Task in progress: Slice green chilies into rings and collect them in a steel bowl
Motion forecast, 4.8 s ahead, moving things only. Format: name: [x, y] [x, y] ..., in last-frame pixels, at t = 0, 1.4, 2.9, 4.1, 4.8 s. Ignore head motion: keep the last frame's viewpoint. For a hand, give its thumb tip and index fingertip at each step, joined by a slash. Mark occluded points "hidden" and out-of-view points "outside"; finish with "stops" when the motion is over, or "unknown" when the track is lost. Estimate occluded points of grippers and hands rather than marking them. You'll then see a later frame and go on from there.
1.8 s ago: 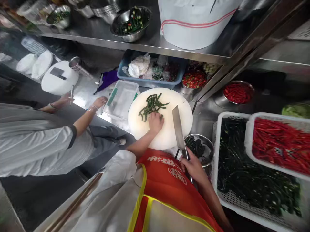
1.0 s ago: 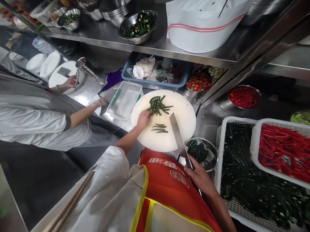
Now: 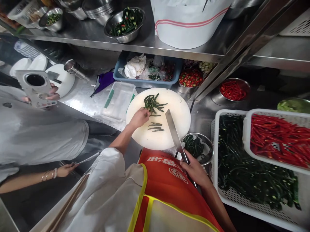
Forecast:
steel cleaver: [173, 131] [166, 130] [171, 134] [175, 131] [169, 139]
left hand: [147, 117]/[149, 117] [157, 124]/[158, 123] [163, 130]/[163, 130] [150, 126]/[161, 129] [153, 131]/[157, 122]
right hand: [181, 161]/[178, 149] [176, 159]/[172, 146] [181, 157]/[177, 148] [181, 154]/[178, 149] [167, 163]/[167, 158]

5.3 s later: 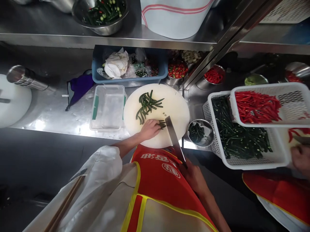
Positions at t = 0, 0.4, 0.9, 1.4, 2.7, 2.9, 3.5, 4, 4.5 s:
steel cleaver: [175, 136] [173, 138] [169, 136] [170, 129] [223, 143] [212, 136] [180, 120] [178, 118] [178, 118]
bunch of green chilies: [160, 124] [160, 124] [159, 123] [158, 127] [203, 128] hidden hidden hidden hidden
left hand: [159, 130]/[159, 129] [160, 130]/[160, 130] [161, 130]/[161, 129] [161, 131]/[160, 132] [208, 131]/[208, 132] [175, 112]/[175, 111] [153, 110]/[154, 108] [152, 111]/[153, 111] [164, 111]/[162, 109]

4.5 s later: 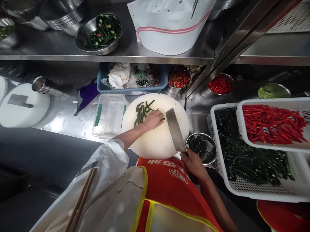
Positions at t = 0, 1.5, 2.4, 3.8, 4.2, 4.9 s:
steel cleaver: [175, 131] [170, 133] [171, 133] [171, 133] [171, 134] [167, 135]
bunch of green chilies: [158, 119] [156, 127] [155, 129] [158, 128] stops
left hand: [162, 122]/[161, 120] [149, 130]/[152, 129] [147, 134]/[149, 133] [159, 132]/[161, 130] [154, 139]/[154, 137] [161, 132]/[161, 132]
right hand: [181, 152]/[180, 154] [179, 154]/[176, 147] [179, 154]/[176, 147] [179, 155]/[176, 147] [179, 155]/[176, 147] [176, 157]/[173, 149]

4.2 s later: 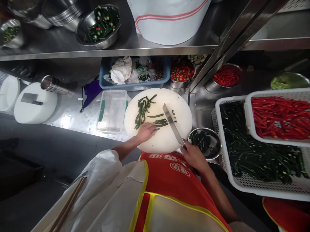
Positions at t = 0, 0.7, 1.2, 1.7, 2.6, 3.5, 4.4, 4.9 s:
steel cleaver: [173, 126] [169, 127] [169, 127] [169, 128] [175, 124] [174, 126] [171, 131] [168, 133]
bunch of green chilies: [158, 122] [160, 121] [159, 124] [160, 124] [162, 132] [158, 132] stops
left hand: [157, 131]/[156, 130] [163, 124]/[163, 124] [162, 129]/[161, 125] [163, 130]/[163, 130] [159, 130]/[163, 131] [156, 135]/[161, 128] [153, 132]/[154, 133] [155, 133]/[157, 134]
right hand: [181, 146]/[178, 139] [178, 148]/[175, 141] [178, 148]/[174, 141] [179, 151]/[175, 145] [183, 147]/[181, 148] [182, 148]/[179, 147] [178, 154]/[176, 147] [175, 156]/[173, 148]

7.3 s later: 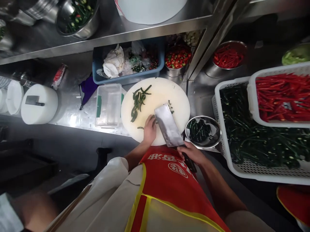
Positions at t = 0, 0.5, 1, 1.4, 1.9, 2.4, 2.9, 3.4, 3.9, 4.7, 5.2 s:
steel cleaver: [169, 126] [177, 121] [232, 128] [170, 128] [160, 127] [159, 126] [160, 126] [166, 126] [159, 129] [158, 125] [166, 128]
bunch of green chilies: [157, 122] [173, 120] [200, 132] hidden hidden hidden hidden hidden hidden hidden hidden
bunch of green chilies: hidden hidden hidden hidden [132, 118] [144, 124] [146, 127] [153, 123] [150, 123] [150, 127] [151, 133]
left hand: [155, 124]/[156, 118] [173, 121]/[173, 112] [190, 139]/[194, 137] [139, 133]/[141, 131] [136, 123]/[135, 121] [141, 124]/[147, 120] [145, 130]/[150, 131] [150, 123]/[152, 122] [152, 126]/[152, 124] [152, 128]/[152, 129] [149, 130]/[156, 132]
right hand: [177, 148]/[178, 149] [185, 150]/[187, 152] [232, 164]/[237, 176] [184, 152]/[184, 154] [172, 148]/[168, 144] [169, 147]/[166, 140] [169, 148]/[166, 143] [174, 150]/[172, 145] [170, 151]/[167, 142] [170, 146]/[168, 145] [175, 151]/[176, 153]

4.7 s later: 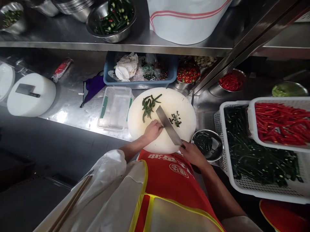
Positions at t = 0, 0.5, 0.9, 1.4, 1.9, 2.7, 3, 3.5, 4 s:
steel cleaver: [169, 126] [177, 129] [177, 132] [170, 134] [167, 134] [170, 132] [172, 134] [168, 134] [168, 136]
bunch of green chilies: [160, 127] [161, 133] [161, 124] [159, 127] [157, 128] [148, 136] stops
few green chilies: hidden hidden hidden hidden hidden [148, 113] [147, 119] [150, 123] [147, 124]
left hand: [162, 128]/[161, 129] [159, 130]/[165, 133] [159, 128]/[158, 123] [161, 129]/[161, 127] [161, 129]/[162, 131] [149, 116]/[148, 115] [147, 122]/[148, 122] [148, 123]/[153, 121] [146, 121]/[146, 121]
right hand: [180, 146]/[177, 146] [185, 151]/[185, 154] [186, 155]/[182, 152] [183, 159]/[177, 150] [178, 156]/[174, 151] [178, 154]/[175, 151] [180, 157]/[176, 154] [178, 157]/[173, 151] [178, 158]/[173, 151]

